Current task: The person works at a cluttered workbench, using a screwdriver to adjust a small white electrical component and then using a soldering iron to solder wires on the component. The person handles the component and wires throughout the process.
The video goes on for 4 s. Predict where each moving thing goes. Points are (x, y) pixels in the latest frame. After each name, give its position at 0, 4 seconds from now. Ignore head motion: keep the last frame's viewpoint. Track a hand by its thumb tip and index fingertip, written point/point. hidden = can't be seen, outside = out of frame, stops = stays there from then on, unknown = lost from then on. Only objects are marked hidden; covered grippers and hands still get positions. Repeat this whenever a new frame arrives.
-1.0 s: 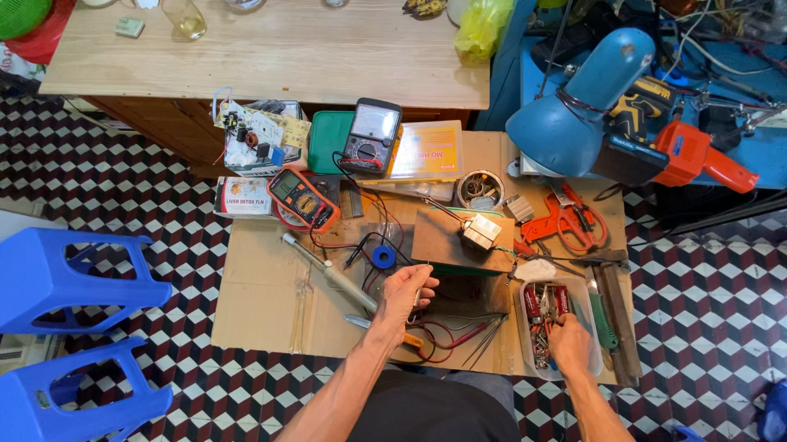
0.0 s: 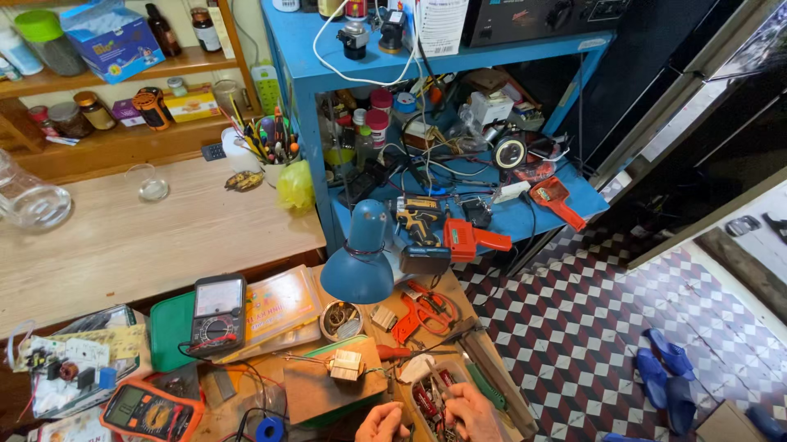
left hand: (401, 401)/(403, 399) (429, 406)/(432, 419)
right hand: (452, 400)/(446, 399) (644, 361)/(643, 359)

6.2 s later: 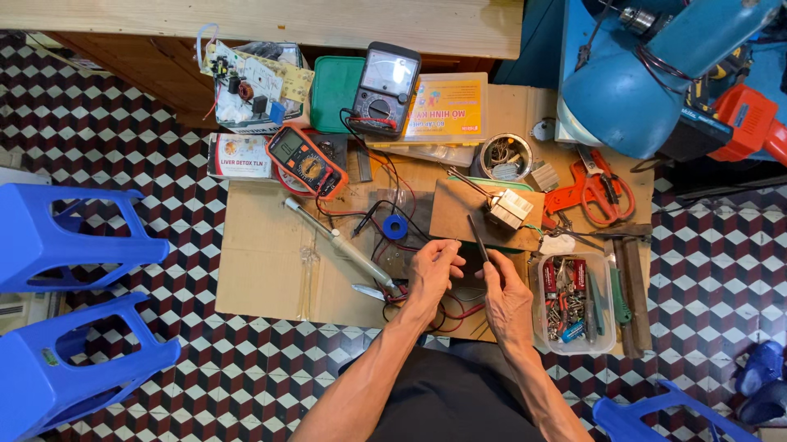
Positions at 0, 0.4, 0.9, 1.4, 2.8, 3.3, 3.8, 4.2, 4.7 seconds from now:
flat metal hand file: (482, 248) (476, 242) (487, 242) (488, 240) (472, 234) (473, 235) (476, 245) (481, 233) (486, 238)
small clear-handled tester screwdriver: (448, 262) (448, 253) (456, 254) stops
right hand: (488, 267)/(486, 252) (483, 269)/(482, 247) (495, 268)/(493, 247) (496, 265)/(494, 244) (486, 262)/(479, 237) (490, 265)/(483, 241) (488, 271)/(480, 243) (493, 264)/(489, 242) (492, 261)/(493, 241)

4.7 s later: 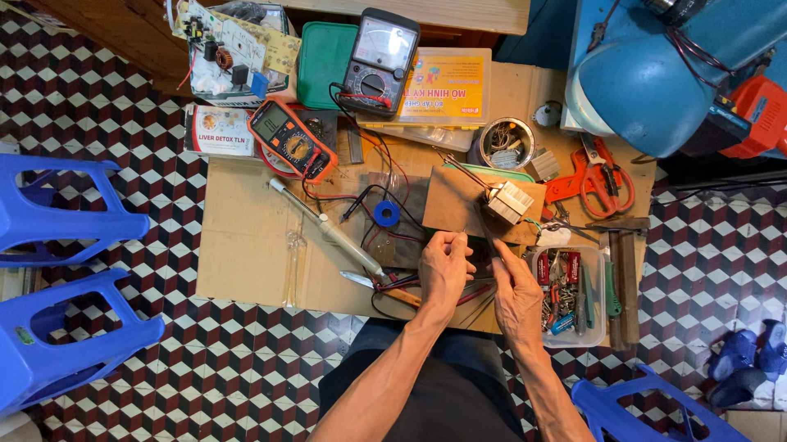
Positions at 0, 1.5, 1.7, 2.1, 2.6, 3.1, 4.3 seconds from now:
flat metal hand file: (491, 238) (575, 386) (571, 380) (565, 370) (471, 243) (470, 237) (500, 248)
right hand: (496, 263)/(497, 241) (565, 408)/(575, 384) unknown

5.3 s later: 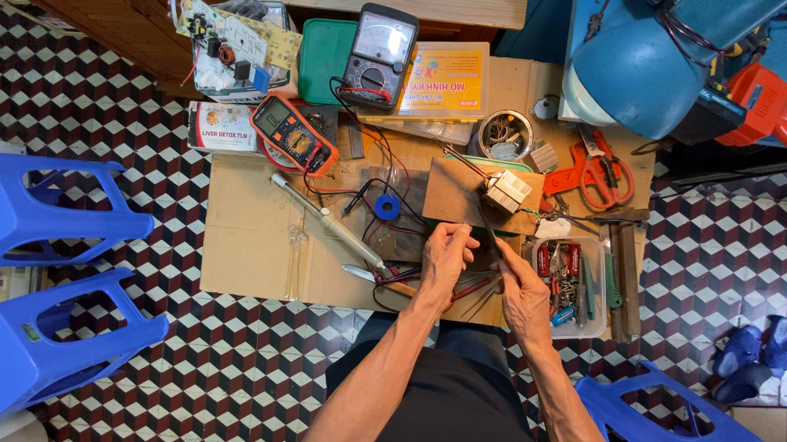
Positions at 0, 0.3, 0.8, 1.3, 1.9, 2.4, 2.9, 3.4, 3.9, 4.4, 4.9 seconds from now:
flat metal hand file: (492, 235) (492, 233) (496, 237) (490, 235) (509, 260) (507, 259) (484, 244) (474, 231) (479, 236) (470, 215) (478, 225)
right hand: (503, 267)/(499, 241) (503, 266)/(499, 241) (505, 267)/(501, 242) (505, 266)/(501, 241) (520, 285)/(515, 263) (520, 285)/(512, 260) (502, 273)/(493, 246) (496, 264)/(485, 237) (489, 257)/(483, 230) stops

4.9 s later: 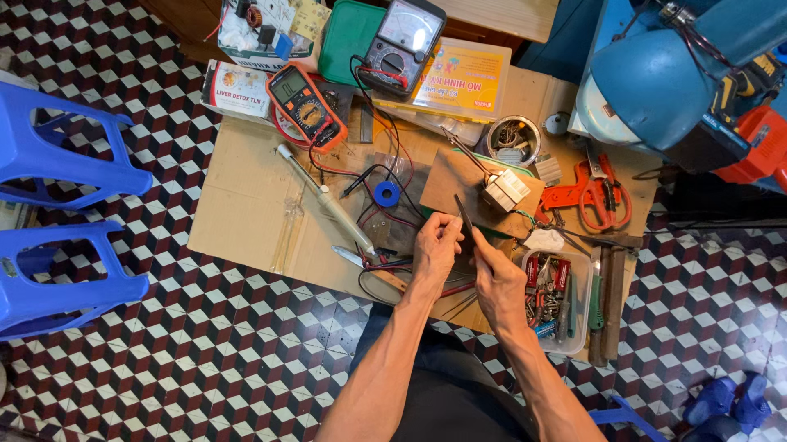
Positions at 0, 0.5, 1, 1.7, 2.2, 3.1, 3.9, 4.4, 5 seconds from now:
right hand: (476, 255)/(475, 228) (475, 254)/(475, 228) (476, 246)/(475, 221) (489, 265)/(489, 233) (492, 259)/(488, 231) (476, 261)/(472, 232) (492, 270)/(490, 239) (487, 263)/(487, 237) (478, 265)/(474, 235)

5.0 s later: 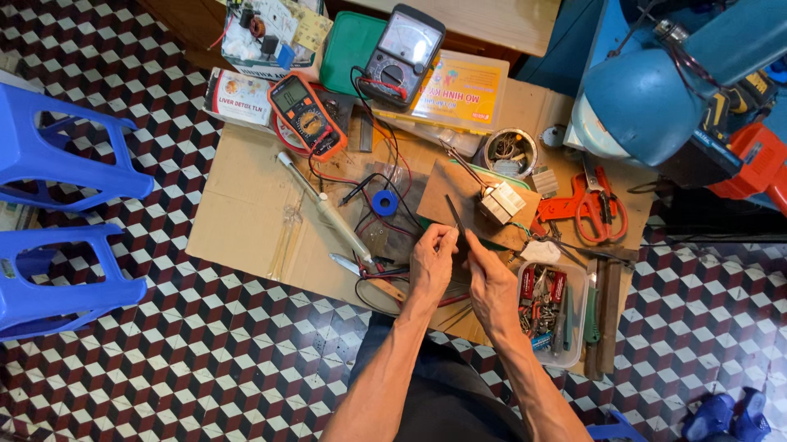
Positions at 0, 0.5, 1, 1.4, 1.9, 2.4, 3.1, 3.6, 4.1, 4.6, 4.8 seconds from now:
flat metal hand file: (460, 225) (461, 227) (462, 235) (461, 224) (518, 300) (551, 380) (475, 326) (492, 327) (557, 328) (560, 317) (558, 316)
small clear-handled tester screwdriver: (448, 242) (447, 240) (446, 238) (445, 237) (448, 257) (434, 282) (428, 253) (456, 246) (545, 228) (554, 219) (547, 214)
left hand: (453, 229)/(455, 235) (454, 228)/(457, 236) (451, 226)/(455, 233) (451, 227)/(454, 234) (452, 246)/(456, 249) (448, 250)/(458, 241) (445, 228)/(453, 229) (479, 214)/(483, 215) (579, 191)/(583, 199) (580, 179)/(584, 185) (581, 174)/(584, 184)
right hand: (475, 266)/(472, 236) (472, 261)/(471, 233) (470, 256)/(470, 228) (470, 257)/(470, 230) (525, 339)/(527, 309) (559, 395)/(549, 368) (467, 350)/(460, 338) (481, 346)/(476, 333) (545, 342)/(534, 330) (554, 329)/(543, 317) (553, 327)/(541, 315)

